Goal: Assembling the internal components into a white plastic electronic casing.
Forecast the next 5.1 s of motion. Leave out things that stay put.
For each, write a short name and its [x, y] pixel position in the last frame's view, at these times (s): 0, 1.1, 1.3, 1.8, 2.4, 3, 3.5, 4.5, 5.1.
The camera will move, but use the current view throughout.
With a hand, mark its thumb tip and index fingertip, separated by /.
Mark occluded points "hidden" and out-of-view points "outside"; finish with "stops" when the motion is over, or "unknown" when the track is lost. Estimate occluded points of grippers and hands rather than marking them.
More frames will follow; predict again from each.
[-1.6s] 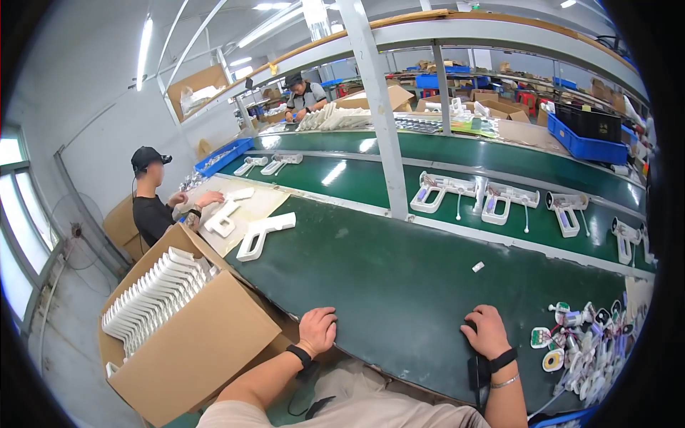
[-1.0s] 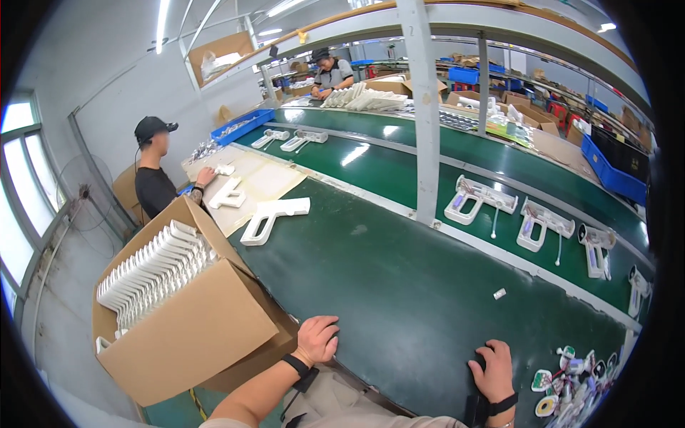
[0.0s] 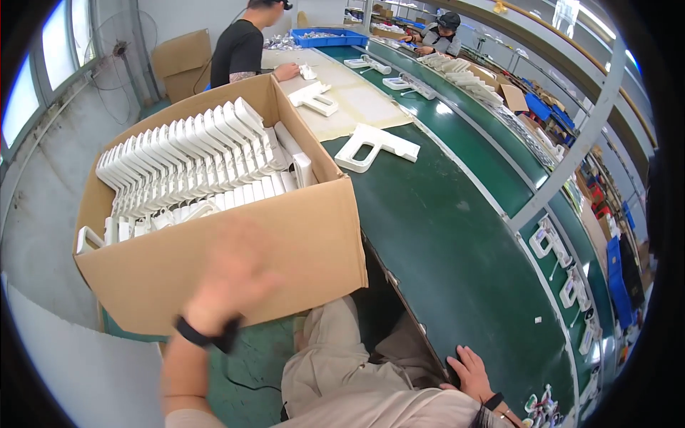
white gun-shaped casing half: [372, 142] [372, 142] [372, 142] [375, 152] [309, 97] [347, 88] [342, 90] stops
white gun-shaped casing half: [312, 97] [312, 97] [312, 97] [312, 97] [312, 97] [337, 87] [319, 80] hidden hidden
small stack of white casings: hidden [155, 252] [155, 252] [155, 252] [155, 252] [155, 252] [155, 252] [142, 255] [128, 238]
left hand: [272, 283]/[264, 244] [245, 270]/[224, 264] [240, 271]/[225, 261] [233, 273]/[219, 265] [214, 272]/[213, 259] [216, 286]/[210, 271] [237, 266]/[224, 260] [109, 243]/[102, 242] [110, 228]/[115, 235]
right hand: [443, 384]/[451, 361] [418, 308]/[422, 303] [380, 209]/[386, 203] [375, 175]/[385, 183] [323, 109]/[327, 108] [347, 109]/[356, 107] [369, 144]/[368, 142] [164, 244]/[180, 250] [120, 229]/[123, 234]

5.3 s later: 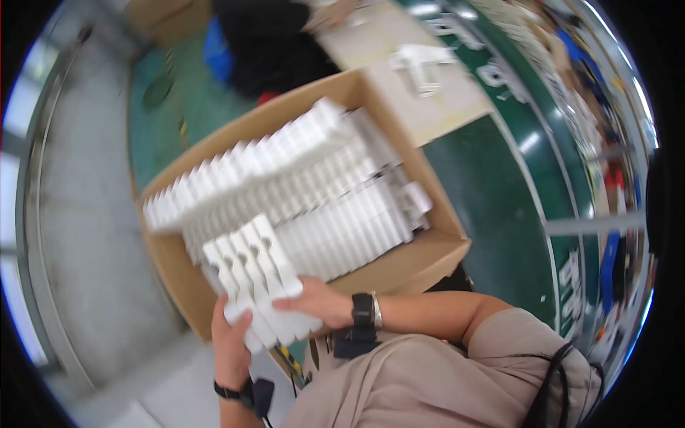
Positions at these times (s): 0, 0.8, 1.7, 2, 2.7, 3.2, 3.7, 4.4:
small stack of white casings: [257, 280] [482, 142] [485, 171] [492, 180] [452, 106] [444, 103] [441, 99] [433, 90]
left hand: [250, 312]/[233, 291] [512, 183]/[498, 151] [464, 154]/[463, 174] [471, 167]/[474, 186] [442, 64]/[422, 64] [418, 67]/[396, 67] [425, 93]/[407, 86] [261, 211]/[258, 208]
right hand: [276, 298]/[271, 284] [497, 189]/[483, 184] [501, 188]/[500, 173] [505, 204]/[502, 188] [456, 135]/[456, 131] [456, 139]/[458, 134] [460, 141]/[460, 136] [459, 127]/[451, 120]

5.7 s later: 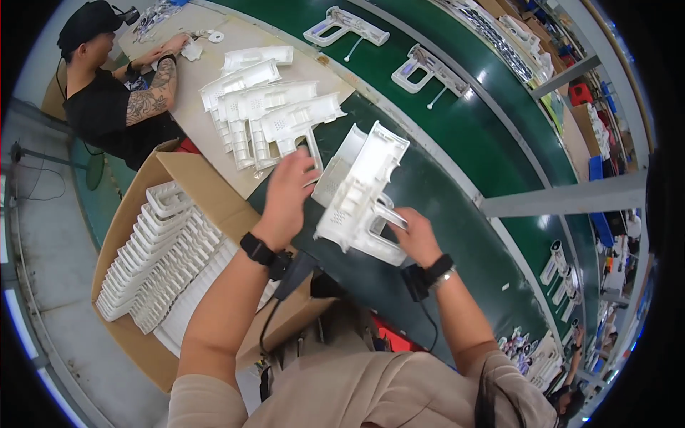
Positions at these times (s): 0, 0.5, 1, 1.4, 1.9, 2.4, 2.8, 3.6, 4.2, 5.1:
white gun-shaped casing half: [364, 193] [335, 179] [323, 140] [304, 141] [310, 146] [323, 145] [331, 146] [306, 131] [310, 138] [257, 164]
stack of white casings: [173, 230] [173, 230] [173, 230] [173, 230] [173, 230] [173, 230] [173, 230] [173, 230] [173, 230] [164, 241]
left hand: [299, 160]/[305, 159] [281, 170]/[278, 173] [279, 158]/[290, 161] [263, 169]/[251, 169] [214, 221]/[210, 210] [168, 282]/[173, 275] [159, 317]/[163, 312] [187, 303]/[192, 300] [185, 303]/[189, 299] [156, 266]/[136, 262]
right hand: [390, 227]/[388, 215] [368, 207]/[372, 199] [323, 165]/[325, 162] [301, 176]/[320, 173] [311, 186]/[324, 176] [327, 181]/[342, 165] [336, 173]/[349, 169] [310, 160]/[319, 167] [317, 165]/[329, 162] [174, 219]/[172, 178]

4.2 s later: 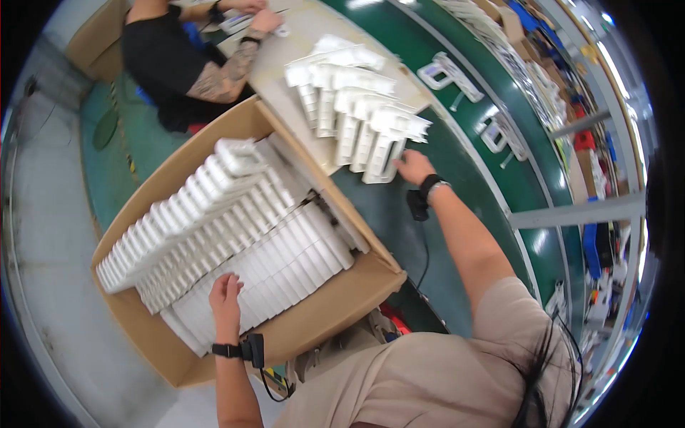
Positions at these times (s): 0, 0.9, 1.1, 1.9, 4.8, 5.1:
white gun-shaped casing half: [396, 133] [376, 138] stops
stack of white casings: [230, 190] [214, 201] [226, 191] [204, 217] [426, 188] [426, 188]
left hand: [232, 277]/[234, 273] [196, 229]/[169, 221] [206, 222]/[177, 209] [178, 261]/[168, 236] [222, 273]/[212, 259] [173, 302]/[165, 295]
right hand: [397, 158]/[404, 159] [239, 178]/[252, 133] [248, 168]/[265, 128] [241, 212]/[254, 145] [472, 245]/[473, 237] [321, 243]/[314, 227]

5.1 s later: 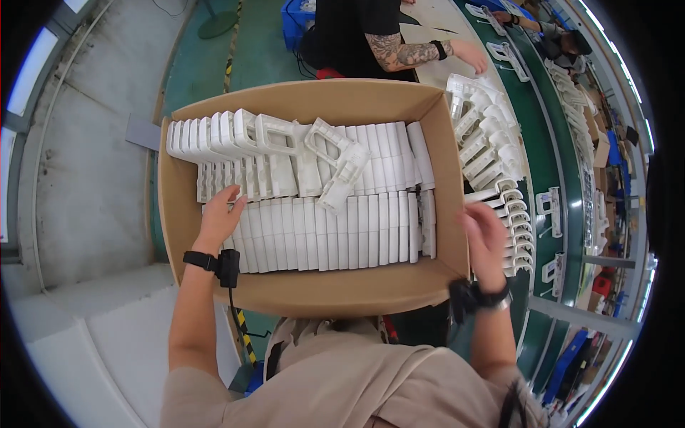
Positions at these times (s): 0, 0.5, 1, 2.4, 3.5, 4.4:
large stack of white casings: [236, 153] [236, 153] [236, 153] [254, 141] [558, 297] [517, 336]
white gun-shaped casing half: [341, 168] [355, 152] [297, 145] [309, 134] hidden hidden
left hand: [247, 201]/[240, 190] [244, 225]/[242, 217] [248, 183]/[248, 178] [204, 125]/[204, 123] [525, 324]/[517, 200] [523, 324]/[528, 300]
right hand: [461, 220]/[460, 206] [317, 122]/[325, 132] [286, 146]/[298, 136] [291, 117]/[290, 117] [535, 390]/[552, 354] [487, 383]/[492, 372]

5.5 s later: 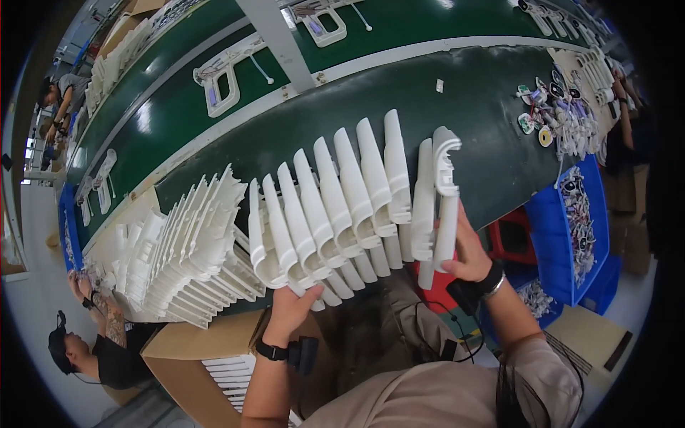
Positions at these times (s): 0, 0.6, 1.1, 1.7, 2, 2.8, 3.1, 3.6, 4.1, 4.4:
large stack of white casings: [348, 214] [354, 211] [356, 206] [327, 206] [328, 186] [332, 190] [335, 190] [329, 198] [301, 206] [301, 203]
left hand: [319, 289]/[312, 270] [313, 286]/[302, 266] [324, 281]/[309, 263] [267, 295]/[246, 287] [355, 168]/[331, 131] [401, 236]/[393, 191] [383, 216]/[390, 187] [251, 288]/[205, 261] [254, 275]/[211, 252] [252, 278]/[210, 266]
right hand: [444, 266]/[437, 222] [436, 261]/[455, 210] [455, 197]/[447, 179] [419, 184]/[413, 164] [406, 241]/[420, 176] [405, 231]/[412, 187] [425, 238]/[427, 206] [429, 176]/[410, 171] [408, 192]/[395, 180] [385, 200]/[380, 182]

